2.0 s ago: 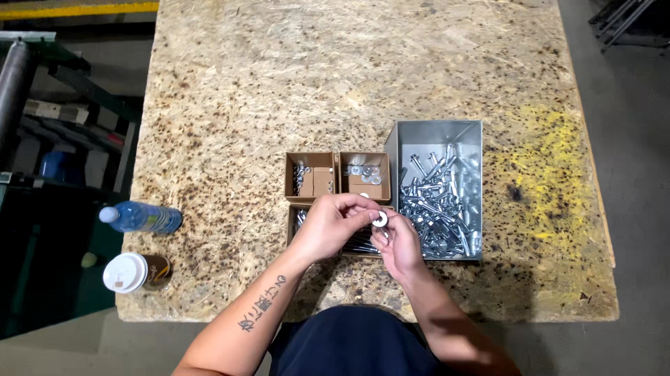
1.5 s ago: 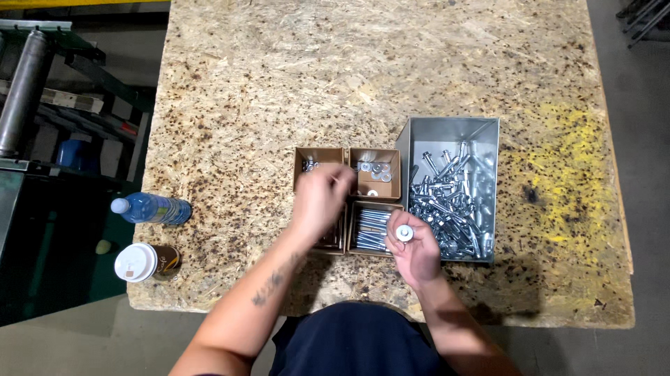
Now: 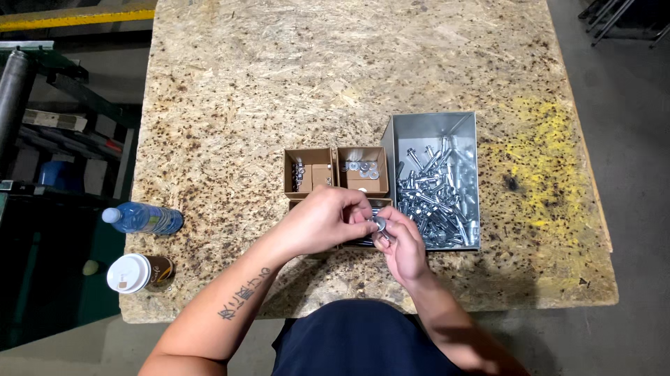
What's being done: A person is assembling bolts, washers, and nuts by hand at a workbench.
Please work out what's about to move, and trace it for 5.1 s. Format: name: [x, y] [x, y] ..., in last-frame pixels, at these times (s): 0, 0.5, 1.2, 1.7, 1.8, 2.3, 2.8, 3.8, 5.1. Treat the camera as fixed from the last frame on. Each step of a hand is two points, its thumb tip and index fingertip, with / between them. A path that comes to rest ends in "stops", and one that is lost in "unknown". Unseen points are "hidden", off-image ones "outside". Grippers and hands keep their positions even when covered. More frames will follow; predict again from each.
steel bolt with sleeve: [383, 233] [385, 224] [389, 232] [395, 235] [402, 237] [448, 203] hidden hidden hidden
flat steel washer: [378, 225] [381, 225] [386, 226] [393, 225] [400, 228] hidden hidden hidden hidden
small hex nut: [374, 220] [378, 223] [383, 226] [392, 224] [399, 227] hidden hidden hidden hidden
metal sleeve tube: hidden hidden hidden hidden hidden hidden hidden [305, 206] [332, 198]
left hand: [371, 230]/[368, 225] [377, 221]/[357, 233] [389, 239]/[399, 215] [380, 213]/[378, 171] [339, 183]/[339, 155] [305, 228]/[313, 227] [319, 227]/[319, 231] [297, 209]/[299, 199] [323, 202]/[323, 191]
right hand: [385, 223]/[377, 224] [390, 226]/[381, 228] [394, 224]/[382, 221] [397, 225]/[389, 232] [405, 224]/[393, 231] [443, 204]/[445, 199] [369, 226]/[369, 231] [371, 218]/[368, 213] [404, 190]/[397, 186]

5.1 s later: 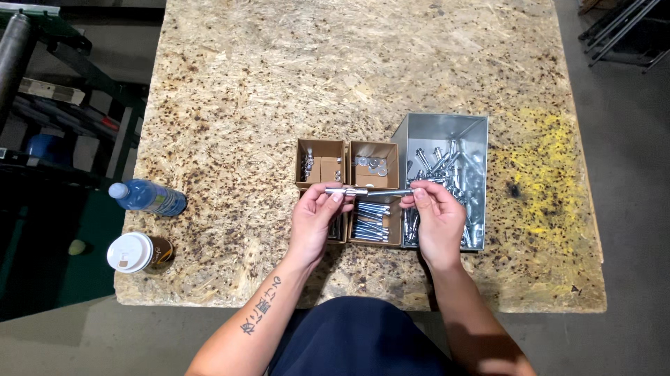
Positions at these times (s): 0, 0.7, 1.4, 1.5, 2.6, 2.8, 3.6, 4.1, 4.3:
steel bolt: [389, 193] [409, 216] [426, 218] [426, 215] [394, 213] [397, 221] [401, 210] [396, 210] [391, 206]
metal sleeve tube: [347, 191] [409, 217] [426, 219] [426, 216] [394, 215] [397, 223] [402, 212] [397, 212] [392, 208]
small hex nut: hidden hidden hidden hidden hidden hidden hidden [379, 170] [390, 187]
left hand: [339, 195]/[338, 184] [386, 175]/[384, 173] [375, 168]/[372, 173] [374, 164]/[371, 170] [319, 166]/[324, 165] [331, 178]/[328, 171] [331, 178]/[329, 177] [378, 178]/[377, 162] [393, 190]/[391, 180]
right hand: [419, 188]/[413, 183] [416, 204]/[398, 217] [431, 211]/[417, 217] [431, 209]/[416, 212] [398, 205]/[390, 210] [401, 212]/[397, 217] [405, 204]/[396, 206] [399, 202]/[390, 202] [395, 199]/[389, 202]

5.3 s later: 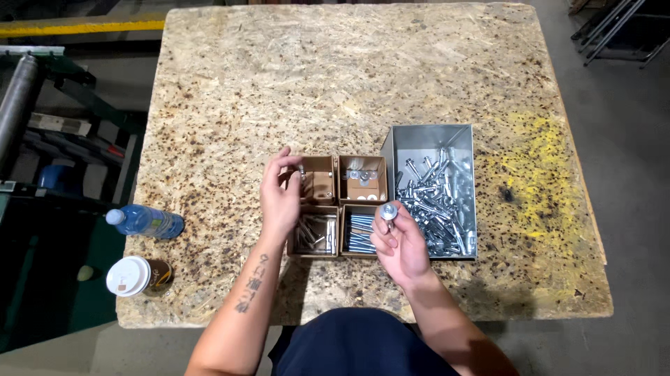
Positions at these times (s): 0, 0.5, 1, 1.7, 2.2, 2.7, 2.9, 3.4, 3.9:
steel bolt: [389, 221] [402, 217] [441, 216] hidden hidden hidden hidden hidden hidden
steel bolt: hidden hidden hidden hidden hidden [385, 220] [368, 217] [368, 232] [391, 237]
metal sleeve tube: hidden hidden hidden hidden hidden [322, 217] [331, 213] [364, 232] [392, 239]
left hand: [299, 175]/[299, 161] [302, 171]/[297, 158] [301, 191]/[298, 191] [333, 240]/[320, 242] [339, 240]/[321, 241] [323, 229]/[327, 225] [327, 218]/[330, 210] [374, 239]/[371, 230] [360, 191]/[363, 193]
right hand: [392, 213]/[388, 213] [409, 214]/[402, 212] [433, 212]/[434, 205] [370, 237]/[373, 242] [368, 244]/[371, 242] [382, 221]/[373, 217] [388, 220]/[379, 217] [379, 227]/[360, 225] [393, 231]/[385, 243]

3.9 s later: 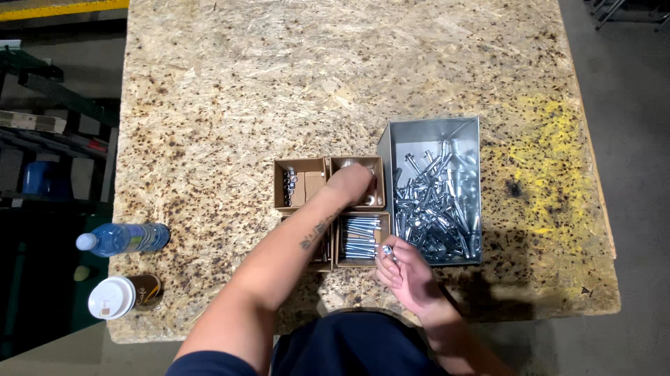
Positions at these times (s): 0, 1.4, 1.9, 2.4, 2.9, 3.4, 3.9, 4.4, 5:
steel bolt: [390, 254] [415, 240] [419, 238] [419, 240] [414, 235] [381, 223] [379, 240] [397, 260] [396, 263]
metal sleeve tube: [392, 256] [416, 242] [420, 241] [420, 242] [416, 237] [383, 224] hidden hidden hidden
flat steel washer: hidden hidden hidden hidden hidden [370, 223] [377, 236] [397, 257] [394, 255]
left hand: [357, 192]/[360, 193] [370, 198]/[365, 186] [370, 205]/[368, 184] [365, 195]/[369, 186] [361, 180]/[365, 180] [364, 221]/[372, 212] [331, 207]/[347, 209] [303, 177]/[304, 181] [315, 179]/[318, 187]
right hand: [392, 247]/[384, 259] [419, 236]/[411, 239] [421, 234]/[420, 240] [420, 234]/[415, 240] [422, 234]/[409, 227] [389, 225]/[380, 219] [386, 240]/[380, 239] [404, 257]/[392, 256] [400, 258]/[393, 261]

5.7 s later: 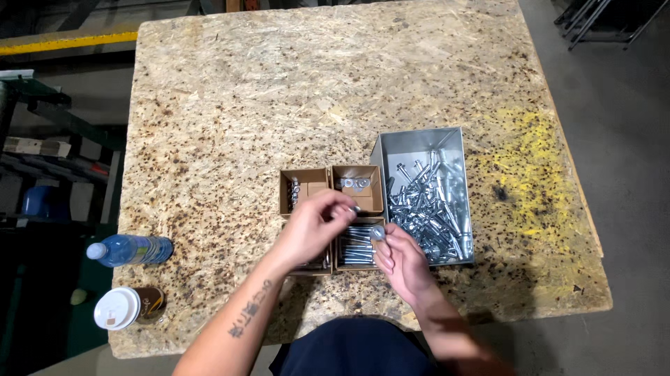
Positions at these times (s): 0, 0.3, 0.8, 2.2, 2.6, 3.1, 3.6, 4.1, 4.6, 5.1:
steel bolt: [382, 241] [372, 238] [379, 240] [382, 246] [384, 248] [375, 252] [383, 252] [441, 233] hidden hidden
flat steel washer: [377, 233] [365, 230] [364, 234] [368, 242] [368, 242] [370, 245] [378, 245] hidden hidden hidden
small hex nut: [356, 210] [360, 228] [360, 234] [362, 245] [364, 247] [368, 247] [377, 244] hidden hidden hidden
left hand: [349, 221]/[355, 212] [356, 234]/[358, 226] [357, 230]/[348, 238] [363, 250]/[356, 241] [361, 247]/[362, 242] [368, 266]/[381, 240] [382, 256]/[358, 195] [310, 260]/[307, 259] [319, 253]/[311, 244] [325, 254]/[315, 248]
right hand: [389, 237]/[382, 235] [377, 237]/[371, 230] [370, 242]/[370, 233] [379, 249]/[374, 241] [381, 250]/[375, 242] [383, 251]/[374, 245] [387, 252]/[376, 250] [431, 234]/[432, 227] [362, 250]/[361, 252] [365, 243]/[368, 247]

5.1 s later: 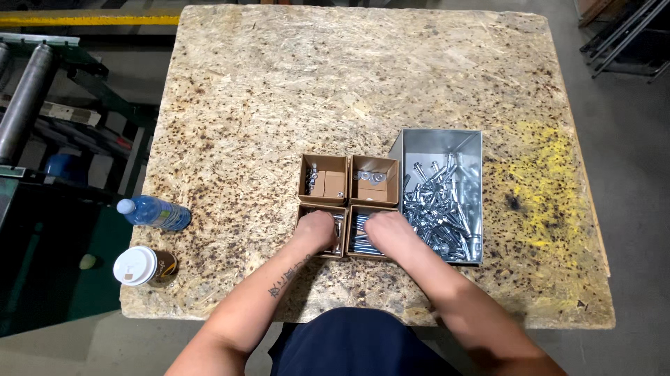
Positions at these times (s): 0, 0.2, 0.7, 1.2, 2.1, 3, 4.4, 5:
steel bolt: hidden [367, 231] [383, 222] [385, 235] [412, 247] [400, 210] [403, 225] [403, 225]
metal sleeve tube: hidden hidden [343, 213] [381, 234] [413, 249] [400, 212] hidden hidden
flat steel washer: hidden hidden hidden hidden hidden [395, 196] [402, 222] [401, 221]
left hand: [335, 242]/[326, 235] [338, 238]/[326, 236] [343, 218]/[345, 211] [398, 241]/[391, 226] [375, 180]/[375, 186] [398, 192]/[402, 186] [317, 186]/[319, 180] [334, 176]/[336, 177]
right hand: [376, 234]/[378, 239] [372, 235]/[370, 232] [402, 223]/[394, 220] [397, 227]/[380, 227] [417, 238]/[407, 242] [410, 213]/[400, 210] [410, 223]/[404, 227] [412, 225]/[405, 223]

